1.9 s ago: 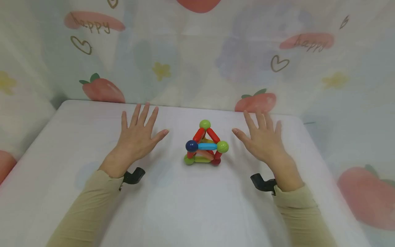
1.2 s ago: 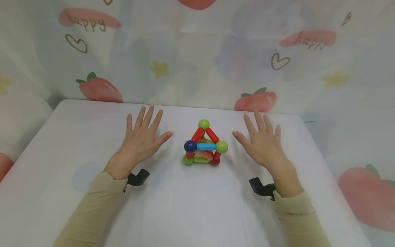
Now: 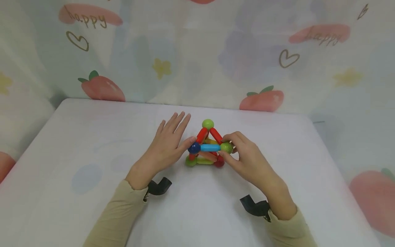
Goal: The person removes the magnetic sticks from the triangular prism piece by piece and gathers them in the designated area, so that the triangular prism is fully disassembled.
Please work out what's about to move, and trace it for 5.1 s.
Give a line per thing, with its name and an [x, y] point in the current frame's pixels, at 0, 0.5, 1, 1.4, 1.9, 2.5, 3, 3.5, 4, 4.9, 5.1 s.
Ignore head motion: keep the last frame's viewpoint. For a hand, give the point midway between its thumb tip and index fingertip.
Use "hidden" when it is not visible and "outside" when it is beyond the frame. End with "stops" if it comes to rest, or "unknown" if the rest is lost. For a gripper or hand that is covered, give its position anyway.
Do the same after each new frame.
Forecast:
green magnetic ball: [226, 148] [226, 148] [223, 151] [224, 150] [224, 150] [227, 146] [237, 140] [238, 138] [241, 132] [238, 125] [238, 126]
left hand: [200, 128] [218, 143] [219, 140] [219, 140] [218, 139] [219, 141] [220, 142] [221, 143] [220, 142] [219, 139] [217, 139]
right hand: [227, 149] [228, 150] [224, 152] [225, 151] [224, 150] [229, 146] [238, 140] [240, 138] [245, 133] [244, 126] [244, 126]

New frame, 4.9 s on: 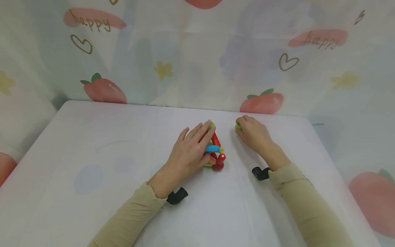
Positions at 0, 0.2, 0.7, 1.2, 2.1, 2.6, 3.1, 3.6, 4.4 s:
red magnetic stick: [215, 140] [215, 140] [215, 140] [215, 140] [215, 140] [213, 136] [212, 135] [217, 131] [219, 132]
right hand: [244, 128] [244, 128] [244, 127] [246, 125] [238, 127] [217, 138] [216, 139] [223, 135] [225, 133]

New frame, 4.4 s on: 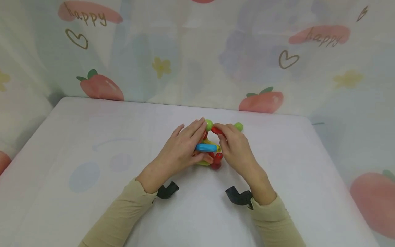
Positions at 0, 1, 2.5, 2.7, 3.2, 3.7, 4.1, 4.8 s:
red magnetic stick: [217, 130] [236, 128] [240, 134] [240, 136] [240, 135] [240, 135] stops
right hand: [223, 131] [241, 129] [246, 134] [248, 136] [247, 136] [248, 135] stops

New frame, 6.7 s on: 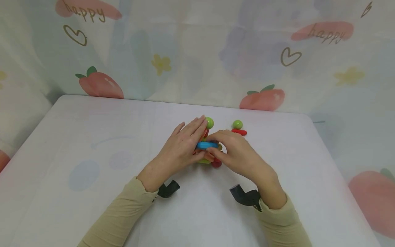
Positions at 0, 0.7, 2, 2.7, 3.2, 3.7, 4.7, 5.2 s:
blue magnetic stick: [207, 145] [215, 138] [234, 133] [240, 134] [243, 136] [242, 137] [239, 137] [239, 136]
right hand: [213, 148] [221, 140] [239, 135] [246, 136] stops

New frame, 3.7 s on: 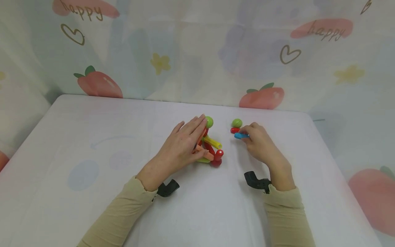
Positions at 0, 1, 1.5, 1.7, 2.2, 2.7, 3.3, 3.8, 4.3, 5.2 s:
red magnetic stick: [219, 154] [219, 154] [219, 154] [219, 154] [219, 154] [219, 154] [219, 155] [226, 156] [230, 158] [232, 154]
right hand: [247, 137] [244, 136] [245, 136] [246, 135] [243, 134] [234, 149] [227, 152] [232, 155] [232, 159] [235, 157]

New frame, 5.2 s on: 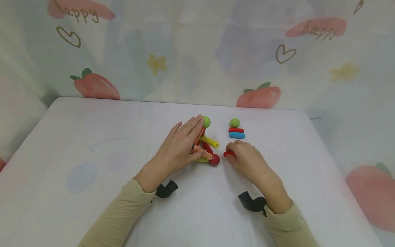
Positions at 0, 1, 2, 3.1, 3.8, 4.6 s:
red magnetic stick: [230, 154] [235, 138] stops
right hand: [233, 156] [239, 139] [242, 140] [232, 138] [214, 144] [211, 143]

